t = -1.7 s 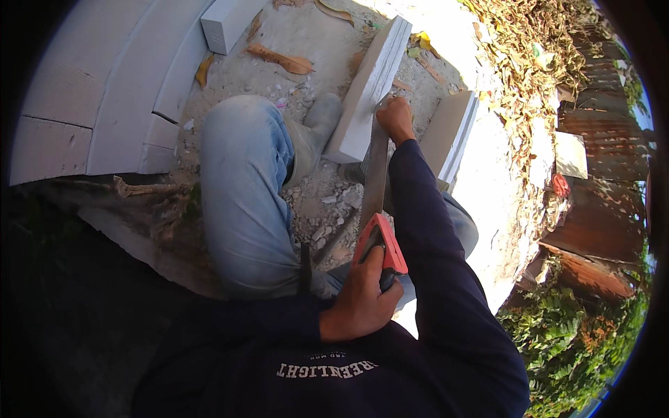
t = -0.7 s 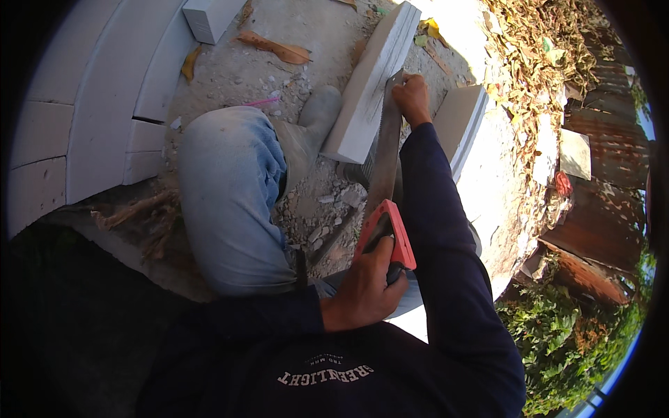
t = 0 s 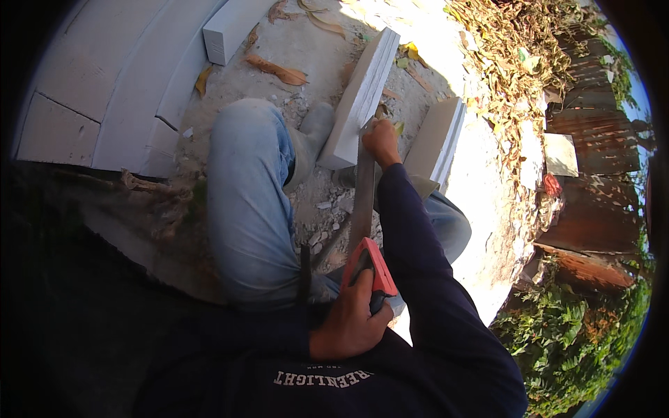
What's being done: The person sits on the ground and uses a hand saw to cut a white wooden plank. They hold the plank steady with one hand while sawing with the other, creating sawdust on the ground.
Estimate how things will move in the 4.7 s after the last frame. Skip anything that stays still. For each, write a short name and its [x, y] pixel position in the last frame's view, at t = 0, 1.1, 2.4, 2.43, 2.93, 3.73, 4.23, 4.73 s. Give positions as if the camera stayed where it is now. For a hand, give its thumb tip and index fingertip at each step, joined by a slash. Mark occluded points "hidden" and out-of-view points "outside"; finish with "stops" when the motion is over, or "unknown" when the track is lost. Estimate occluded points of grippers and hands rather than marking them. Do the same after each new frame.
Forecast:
hand saw with red handle: [362, 225] [360, 196] [361, 190] [361, 190] [361, 191] [348, 226] [342, 184] [344, 55]
left hand: [385, 302]/[383, 277] [383, 265]/[379, 234] [384, 259]/[374, 241] [385, 258]/[374, 240] [382, 263]/[380, 236] [365, 308]/[363, 287] [333, 269]/[334, 256] [333, 123]/[332, 111]
right hand: [369, 131]/[372, 129] [368, 110]/[373, 111] [374, 103]/[376, 104] [375, 103]/[376, 104] [375, 106]/[375, 106] [360, 133]/[365, 132] [383, 139]/[379, 152] [348, 162]/[338, 152]

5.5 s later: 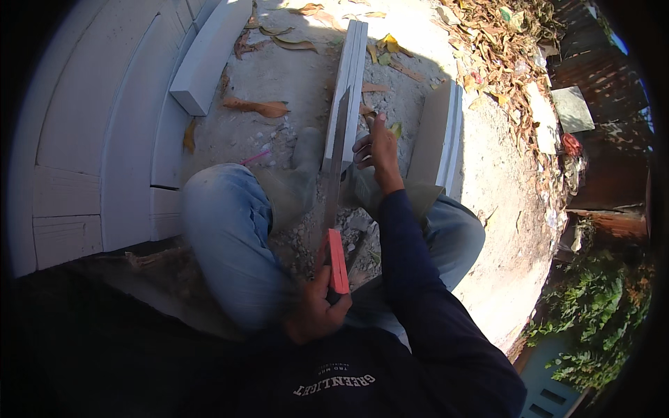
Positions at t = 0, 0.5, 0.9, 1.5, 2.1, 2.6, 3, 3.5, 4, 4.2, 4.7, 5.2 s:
hand saw with red handle: [332, 217] [359, 211] [362, 201] [368, 237] [368, 246] [368, 222] [370, 242] [359, 261] [354, 219] [352, 226] [346, 282] [356, 218]
left hand: [349, 290]/[345, 277] [378, 287]/[373, 256] [377, 269]/[371, 230] [386, 313]/[382, 285] [385, 333]/[383, 301] [386, 295]/[381, 261] [390, 323]/[388, 292] [376, 350]/[371, 315] [369, 295]/[364, 269] [369, 305]/[354, 259] [358, 359]/[355, 343] [370, 296]/[365, 272]
right hand: [376, 117]/[365, 127] [369, 112]/[373, 105] [363, 111]/[365, 107] [365, 135]/[365, 126] [372, 134]/[373, 124] [366, 124]/[367, 115] [365, 139]/[364, 132] [366, 143]/[364, 137] [357, 119]/[360, 116] [352, 125]/[357, 123] [351, 172]/[357, 169] [361, 117]/[362, 114]

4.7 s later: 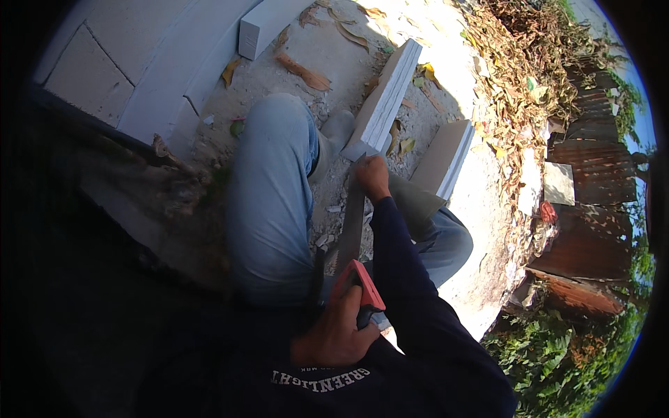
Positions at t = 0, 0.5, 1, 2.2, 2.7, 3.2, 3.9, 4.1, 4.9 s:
hand saw with red handle: [349, 249] [370, 193] [364, 202] [366, 192] [347, 245] [367, 194] [346, 229] [338, 250] [372, 204]
left hand: [371, 314]/[371, 296] [387, 255]/[387, 232] [387, 264]/[385, 229] [384, 255]/[384, 235] [369, 317]/[366, 299] [384, 260]/[384, 233] [361, 301]/[360, 284] [357, 321]/[357, 303] [389, 266]/[391, 231]
right hand: [365, 157]/[369, 157] [387, 116]/[388, 114] [373, 121]/[379, 120] [380, 115]/[383, 116] [361, 151]/[367, 150] [387, 115]/[386, 115] [362, 141]/[365, 140] [357, 157]/[360, 157] [388, 125]/[389, 125]

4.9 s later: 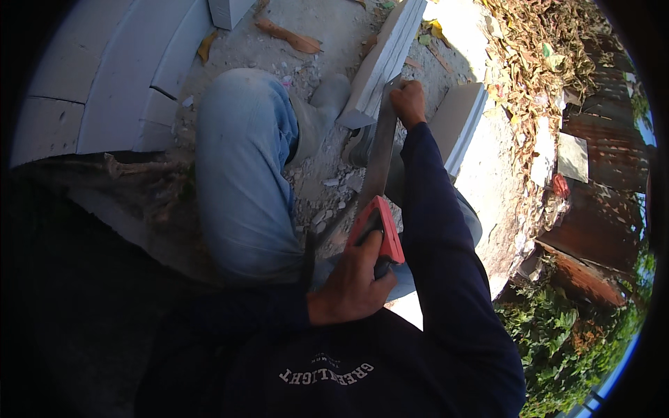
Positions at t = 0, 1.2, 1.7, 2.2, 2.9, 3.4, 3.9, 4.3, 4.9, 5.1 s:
hand saw with red handle: [374, 185] [377, 177] [373, 192] [346, 244] [364, 215] [372, 198] [370, 208] [347, 246] [362, 213] [365, 215]
left hand: [387, 266]/[392, 226] [389, 259]/[393, 233] [388, 279]/[388, 258] [362, 332]/[362, 310] [376, 300]/[379, 279] [384, 282]/[389, 260] [385, 293]/[385, 257] [369, 325]/[369, 302] [379, 300]/[380, 278] [379, 303]/[379, 285]
right hand: [396, 90]/[396, 90] [404, 84]/[402, 82] [397, 92]/[398, 92] [370, 148]/[377, 143] [393, 105]/[395, 98] [397, 97]/[396, 95] [394, 105]/[395, 106] [366, 144]/[369, 145] [392, 106]/[392, 101] [398, 106]/[402, 98]

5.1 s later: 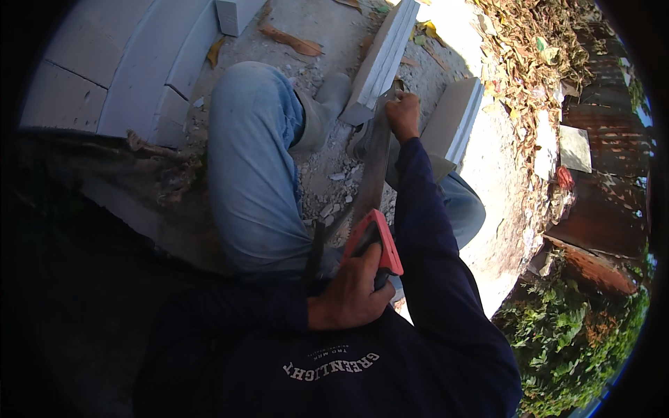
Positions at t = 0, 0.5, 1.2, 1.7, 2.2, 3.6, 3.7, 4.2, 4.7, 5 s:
hand saw with red handle: [369, 199] [385, 208] [385, 213] [377, 207] [366, 207] [368, 204] [370, 205] [371, 205] [359, 210] [367, 199]
left hand: [386, 278]/[385, 259] [414, 292]/[418, 259] [412, 299]/[407, 276] [396, 287]/[393, 270] [387, 284]/[391, 246] [390, 280]/[382, 267] [392, 281]/[385, 266] [396, 278]/[388, 263] [383, 289]/[371, 275] [386, 275]/[377, 260]
right hand: [395, 99]/[399, 92] [384, 110]/[386, 105] [386, 118]/[387, 103] [392, 110]/[390, 100] [389, 107]/[386, 99] [384, 109]/[382, 104] [385, 108]/[383, 103] [383, 106]/[383, 104] [386, 114]/[388, 108] [394, 102]/[397, 93]

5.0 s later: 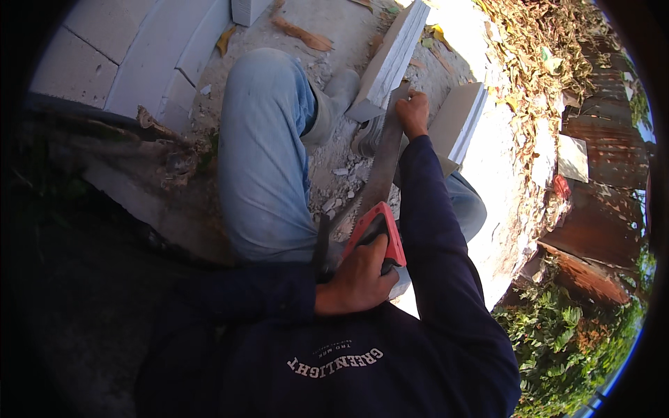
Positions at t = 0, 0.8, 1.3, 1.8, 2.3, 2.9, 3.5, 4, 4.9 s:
left hand: [394, 269]/[386, 253] [398, 261]/[389, 247] [400, 258]/[389, 245] [396, 258]/[392, 251] [395, 262]/[392, 252] [409, 254]/[399, 241] [405, 261]/[399, 250] [406, 263]/[399, 246] [401, 269]/[398, 248]

